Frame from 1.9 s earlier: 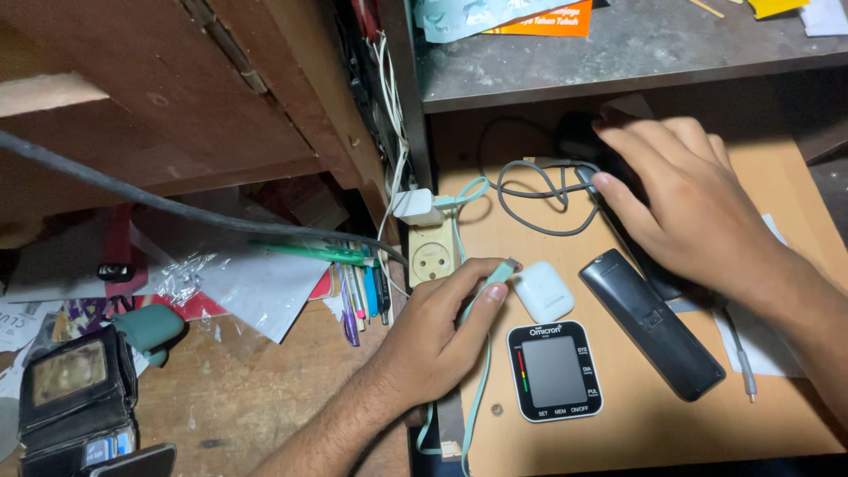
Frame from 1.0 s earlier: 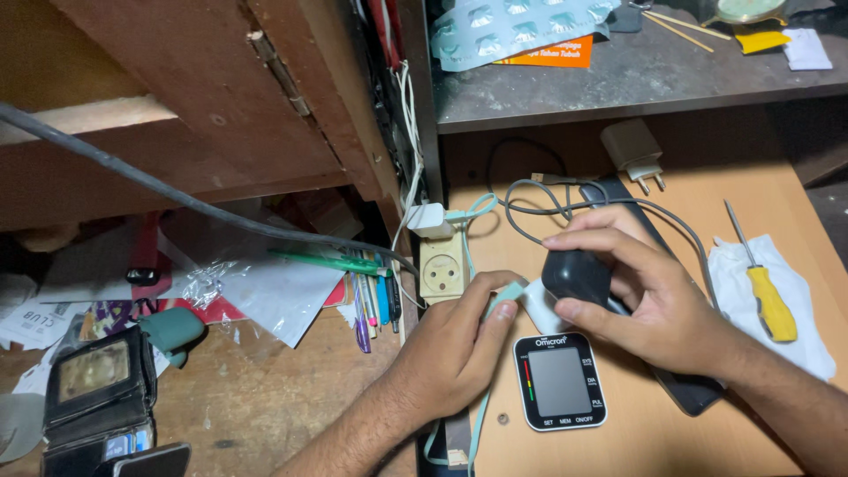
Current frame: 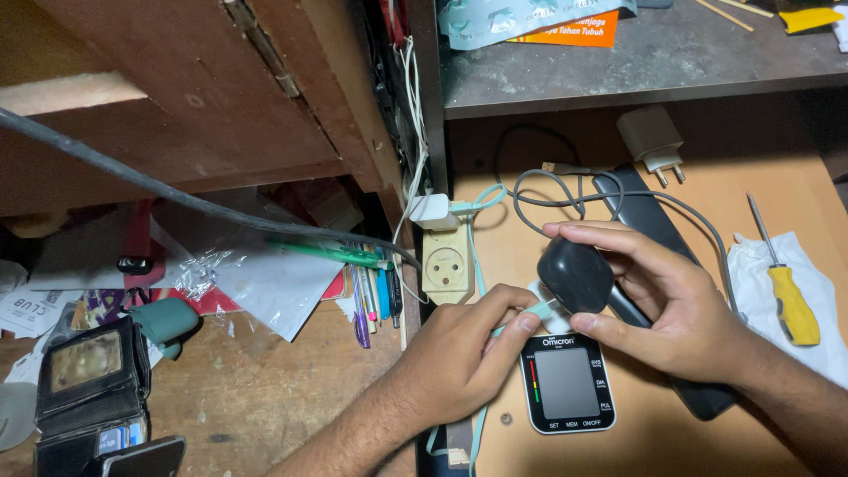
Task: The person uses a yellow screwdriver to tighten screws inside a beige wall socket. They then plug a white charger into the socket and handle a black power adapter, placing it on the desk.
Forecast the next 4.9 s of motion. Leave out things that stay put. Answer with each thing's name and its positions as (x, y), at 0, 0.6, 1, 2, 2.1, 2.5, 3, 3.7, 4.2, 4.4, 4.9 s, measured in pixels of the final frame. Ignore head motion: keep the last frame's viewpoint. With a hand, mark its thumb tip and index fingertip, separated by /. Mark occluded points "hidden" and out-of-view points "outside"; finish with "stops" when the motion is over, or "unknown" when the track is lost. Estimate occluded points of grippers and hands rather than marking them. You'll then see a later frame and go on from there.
black earbud charging case: (575, 274) (576, 278) (575, 281) (576, 278) (578, 279) (577, 288) (558, 302) (558, 320) (562, 319) (565, 322) (572, 319)
mint green charging cable: (534, 313) (532, 308) (530, 305) (533, 306) (535, 307) (540, 321) (517, 343) (511, 356) (505, 351) (503, 352) (495, 347)
left hand: (530, 320)/(534, 311) (529, 318)/(530, 307) (527, 317)/(531, 301) (534, 315)/(538, 295) (533, 319)/(537, 278) (546, 338)/(541, 257) (562, 365)/(533, 265) (567, 384)/(548, 275) (558, 377)/(535, 274) (554, 378)/(524, 281) (562, 383)/(530, 277)
right hand: (582, 325)/(565, 233) (568, 329)/(571, 239) (562, 333)/(577, 251) (564, 330)/(591, 239) (566, 334)/(591, 239) (573, 341)/(578, 250) (571, 349)/(569, 273) (583, 370)/(569, 275) (588, 371)/(578, 269) (599, 368)/(584, 269) (624, 350)/(598, 262)

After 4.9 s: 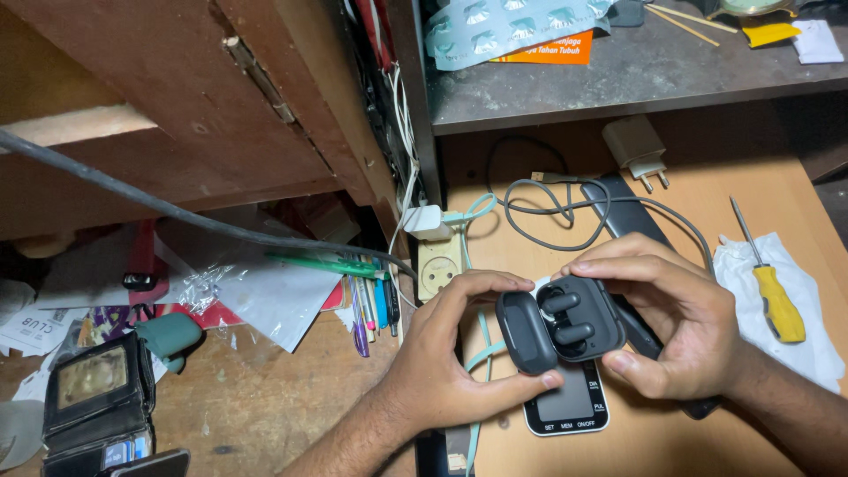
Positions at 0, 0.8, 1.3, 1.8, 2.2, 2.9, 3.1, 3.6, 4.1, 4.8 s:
black earbud charging case: (560, 323) (555, 314) (560, 313) (554, 313) (551, 310) (550, 299) stops
mint green charging cable: (486, 352) (485, 342) (489, 340) (489, 339) (488, 339) (490, 331) stops
left hand: (552, 387)/(518, 283) (554, 377)/(509, 291) (515, 337)/(512, 288) (517, 341)/(527, 256) (502, 339)/(525, 255) (507, 333)/(520, 245) (506, 334)/(520, 246) (513, 332)/(521, 246) (514, 335)/(523, 247) (525, 343)/(525, 249)
right hand: (611, 353)/(584, 268) (597, 334)/(570, 262) (602, 328)/(577, 260) (595, 323)/(571, 263) (597, 324)/(575, 255) (582, 369)/(573, 249) (574, 377)/(571, 246) stops

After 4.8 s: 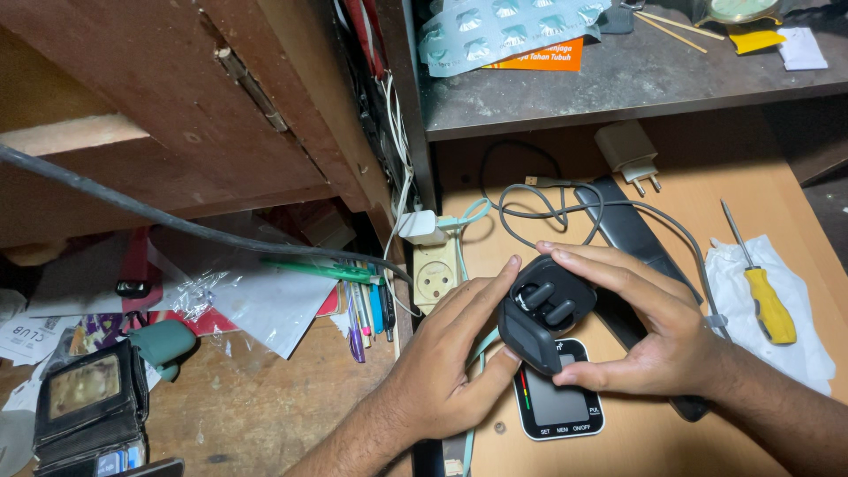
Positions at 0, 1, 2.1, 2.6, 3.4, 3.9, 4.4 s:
mint green charging cable: (486, 341) (488, 341) (487, 339) (489, 334) (489, 349) (496, 358) (497, 355)
left hand: (517, 351)/(515, 257) (517, 354)/(514, 259) (519, 351)/(515, 261) (520, 348)/(518, 261) (538, 377)/(523, 259) (548, 390)/(525, 263) (546, 362)/(528, 270)
right hand: (561, 380)/(562, 254) (562, 378)/(561, 258) (563, 377)/(561, 258) (561, 369)/(558, 263) (594, 367)/(564, 258) (573, 404)/(559, 260) (561, 366)/(550, 276)

